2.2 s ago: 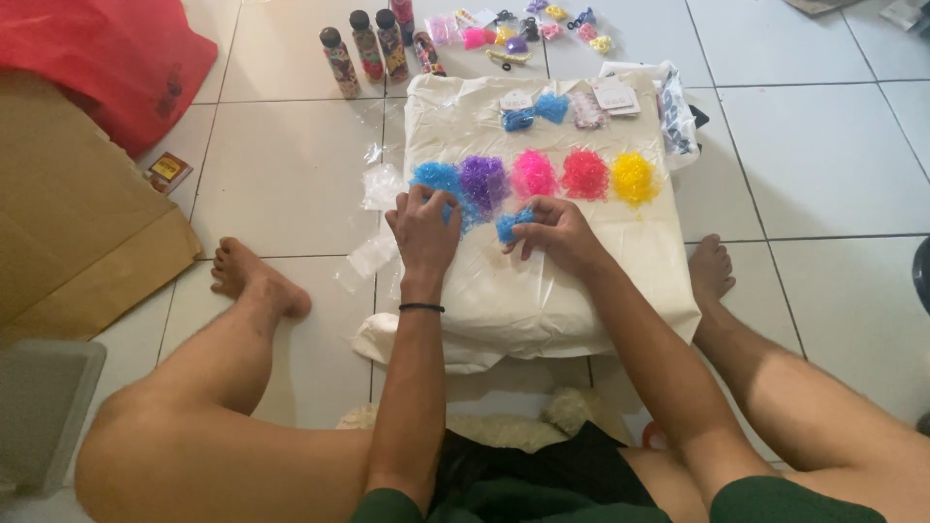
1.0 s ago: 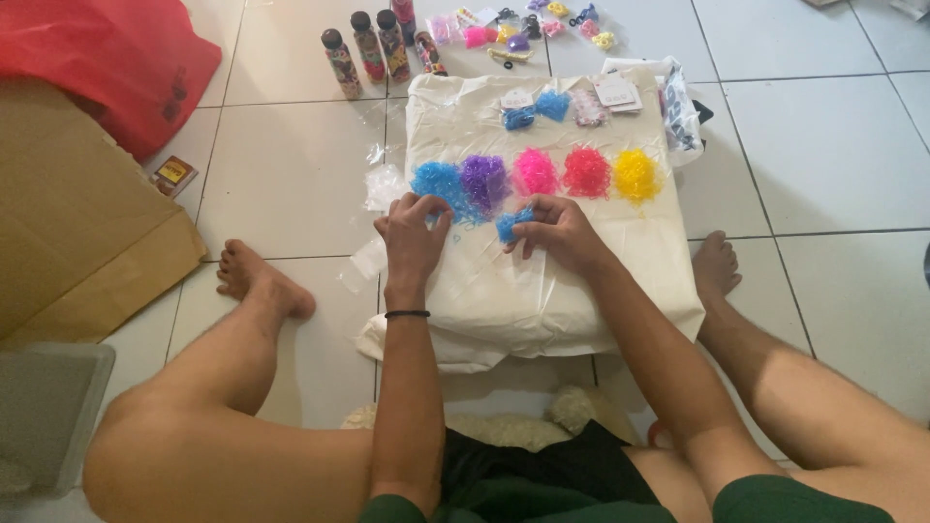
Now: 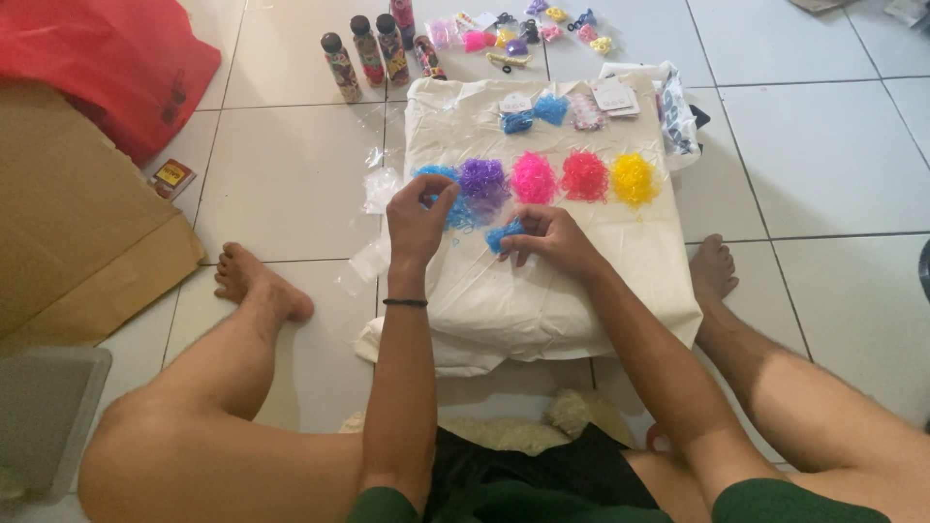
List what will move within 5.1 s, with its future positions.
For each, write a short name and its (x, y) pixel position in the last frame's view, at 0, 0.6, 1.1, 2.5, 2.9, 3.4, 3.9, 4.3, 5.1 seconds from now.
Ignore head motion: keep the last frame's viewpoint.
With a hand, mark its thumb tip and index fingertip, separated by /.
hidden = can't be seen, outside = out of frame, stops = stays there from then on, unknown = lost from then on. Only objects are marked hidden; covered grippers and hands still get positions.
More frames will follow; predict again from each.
small clear bag of blue rubber bands: (503, 235) (505, 233) (505, 233) (502, 235) (504, 232) (504, 234) (500, 235) (500, 233) (501, 198)
left hand: (455, 190)/(451, 186) (458, 209)/(454, 200) (449, 207)/(449, 199) (485, 189)/(491, 175) (427, 215)/(426, 211) (433, 207)/(434, 201) (467, 196)/(461, 182) (476, 201)/(492, 195) (472, 40)/(459, 30)
right hand: (504, 247)/(505, 232) (508, 241)/(509, 229) (509, 241)/(509, 228) (503, 246)/(503, 230) (505, 243)/(505, 230) (506, 244)/(505, 229) (504, 247)/(504, 233) (503, 246)/(504, 231) (502, 211)/(508, 194)

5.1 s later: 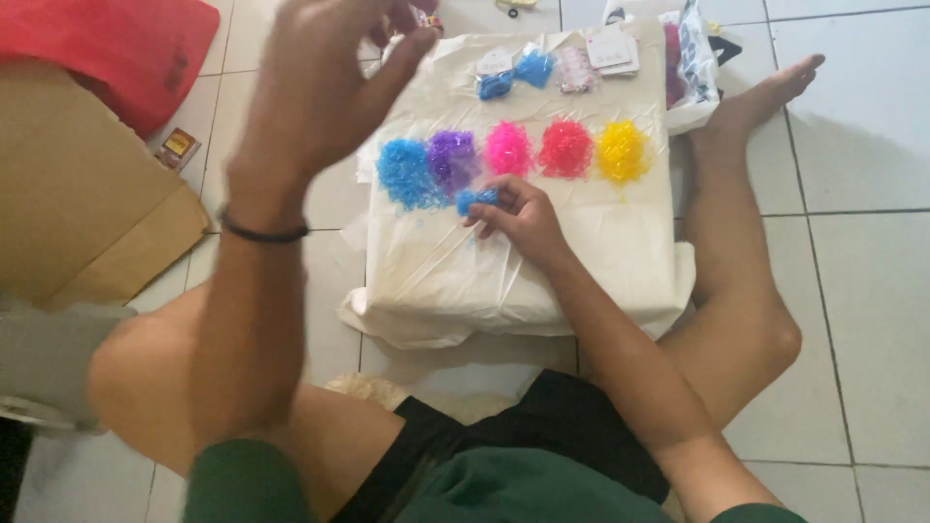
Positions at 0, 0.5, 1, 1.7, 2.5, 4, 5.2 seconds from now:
small clear bag of blue rubber bands: (474, 200) (478, 175) (456, 186) (457, 202) (464, 204) (470, 217) (470, 221)
left hand: (423, 39)/(407, 29) (371, 189)/(377, 181) (452, 235)/(443, 225) (438, 157)/(428, 162) (415, 214)/(413, 212) (397, 216)/(395, 214) (407, 219)/(398, 209)
right hand: (476, 214)/(481, 196) (474, 187)/(481, 173) (452, 198)/(458, 181) (456, 215)/(461, 198) (460, 217)/(467, 202) (466, 230)/(474, 214) (465, 233)/(474, 220)

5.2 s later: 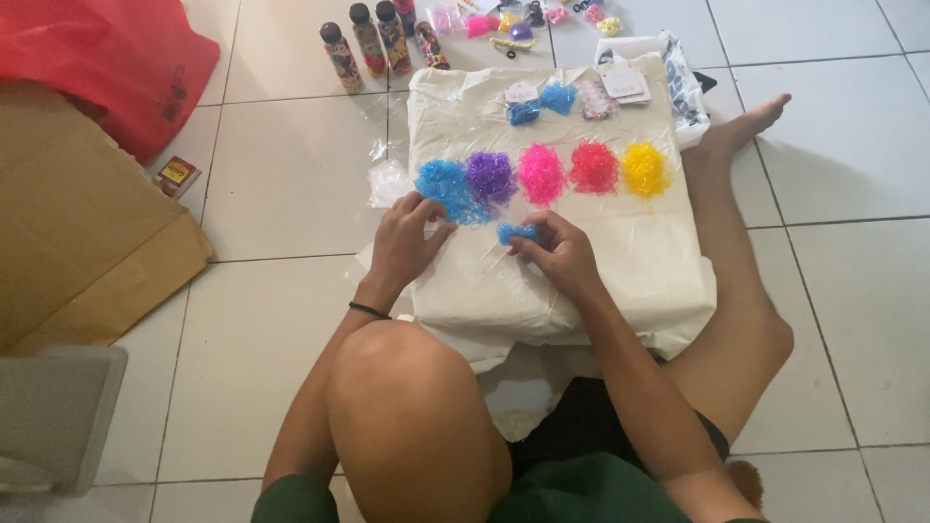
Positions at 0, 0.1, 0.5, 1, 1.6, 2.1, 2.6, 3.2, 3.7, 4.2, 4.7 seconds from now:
small clear bag of blue rubber bands: (516, 232) (515, 233) (516, 233) (516, 235) (513, 237) (518, 231) (517, 235) (514, 236) (503, 237) (495, 245) (479, 244)
left hand: (451, 229)/(443, 219) (451, 228)/(443, 221) (442, 216)/(441, 212) (445, 212)/(445, 199) (506, 206)/(503, 193) (463, 216)/(458, 208) (457, 232)/(453, 226) (500, 199)/(508, 182) (498, 247)/(496, 230) (491, 251)/(495, 232) (494, 258)/(494, 237)
right hand: (510, 245)/(519, 232) (508, 244)/(518, 231) (509, 245)/(517, 232) (507, 246)/(517, 232) (509, 249)/(517, 234) (514, 244)/(522, 229) (510, 245)/(519, 231) (509, 249)/(516, 233) (508, 253)/(519, 222) (503, 254)/(505, 245) (493, 261)/(489, 252)

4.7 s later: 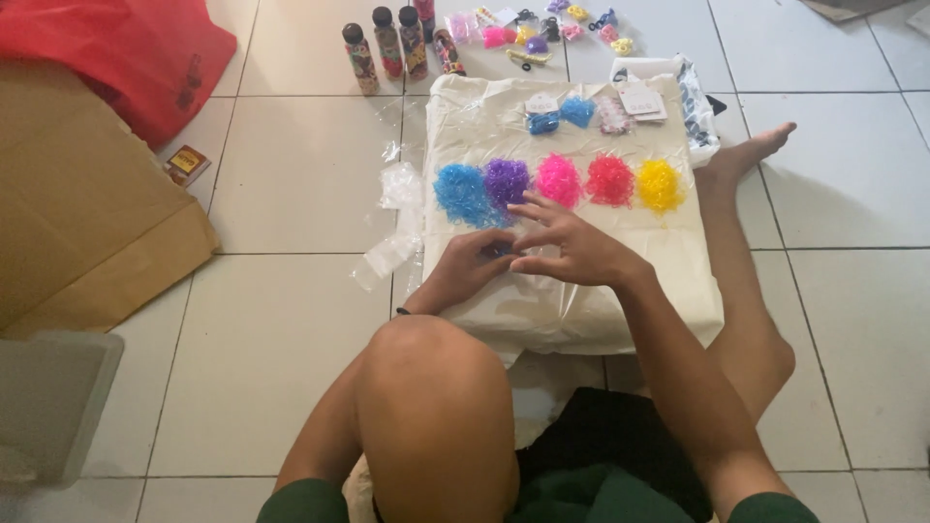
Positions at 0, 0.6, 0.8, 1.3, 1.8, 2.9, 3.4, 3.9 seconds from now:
small clear bag of blue rubber bands: (503, 248) (502, 252) (501, 255) (497, 252) (497, 254) (467, 220) stops
left hand: (515, 263)/(516, 242) (518, 274)/(515, 250) (518, 272)/(517, 253) (515, 274)/(516, 249) (518, 276)/(517, 251) (486, 232)/(473, 217) stops
right hand: (517, 266)/(513, 257) (519, 259)/(524, 264) (522, 253)/(528, 260) (516, 257)/(511, 249) (515, 257)/(519, 259) (493, 224)/(496, 206) stops

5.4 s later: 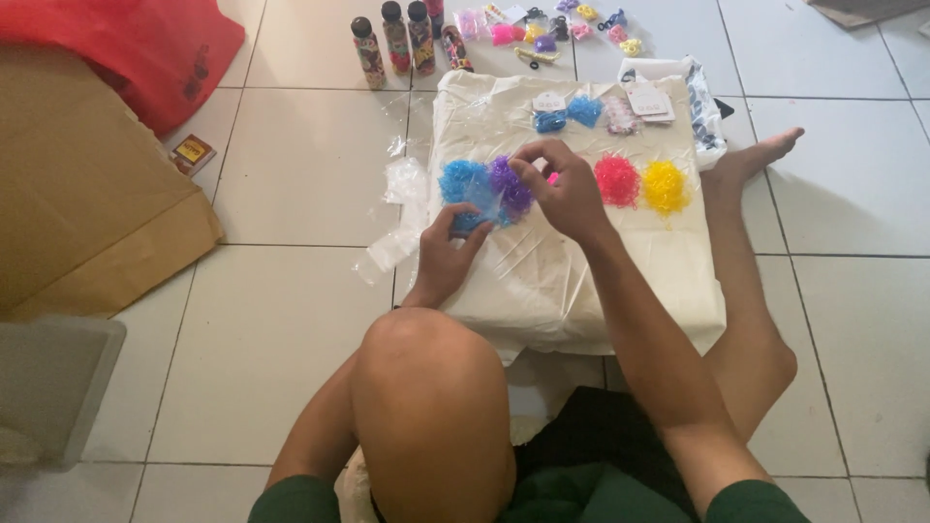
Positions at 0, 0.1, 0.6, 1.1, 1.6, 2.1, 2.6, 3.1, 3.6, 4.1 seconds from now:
small clear bag of blue rubber bands: (472, 219) (476, 219) (485, 222) (480, 230) (483, 234) (484, 237) (485, 239) (499, 256) stops
left hand: (490, 226)/(476, 212) (494, 228)/(481, 213) (501, 235)/(490, 219) (504, 243)/(494, 221) (502, 243)/(500, 221) (506, 250)/(502, 225) (504, 251)/(503, 229) (517, 270)/(513, 246) (519, 282)/(517, 259) (517, 281)/(514, 258)
right hand: (510, 166)/(512, 165) (513, 168)/(513, 165) (504, 192)/(504, 191) (487, 233)/(495, 229) (482, 247)/(501, 242) (491, 248)/(505, 242) (493, 244)/(517, 246) (488, 180)/(491, 171) (469, 206)/(471, 202) (477, 197)/(480, 195)

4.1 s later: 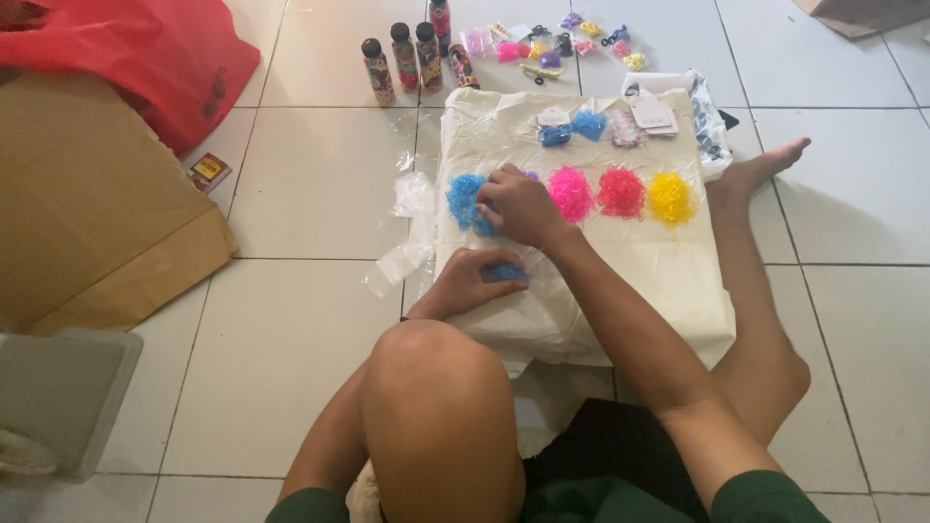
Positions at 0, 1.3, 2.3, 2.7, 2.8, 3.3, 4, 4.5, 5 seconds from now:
small clear bag of blue rubber bands: (504, 272) (498, 264) (501, 264) (500, 262) (500, 262) (499, 261) (496, 255) (493, 244) (495, 241)
left hand: (524, 290)/(521, 267) (518, 280)/(513, 259) (520, 281)/(515, 260) (519, 280)/(513, 260) (519, 279)/(513, 260) (518, 278)/(514, 258) (513, 268)/(507, 249) (510, 259)/(504, 241) (510, 259)/(503, 237)
right hand: (483, 208)/(486, 205) (499, 194)/(500, 186) (497, 200)/(489, 196) (496, 190)/(494, 189) (498, 190)/(495, 188) (502, 199)/(496, 191) (502, 186)/(501, 188) (514, 209)/(512, 212) (509, 217)/(506, 213)

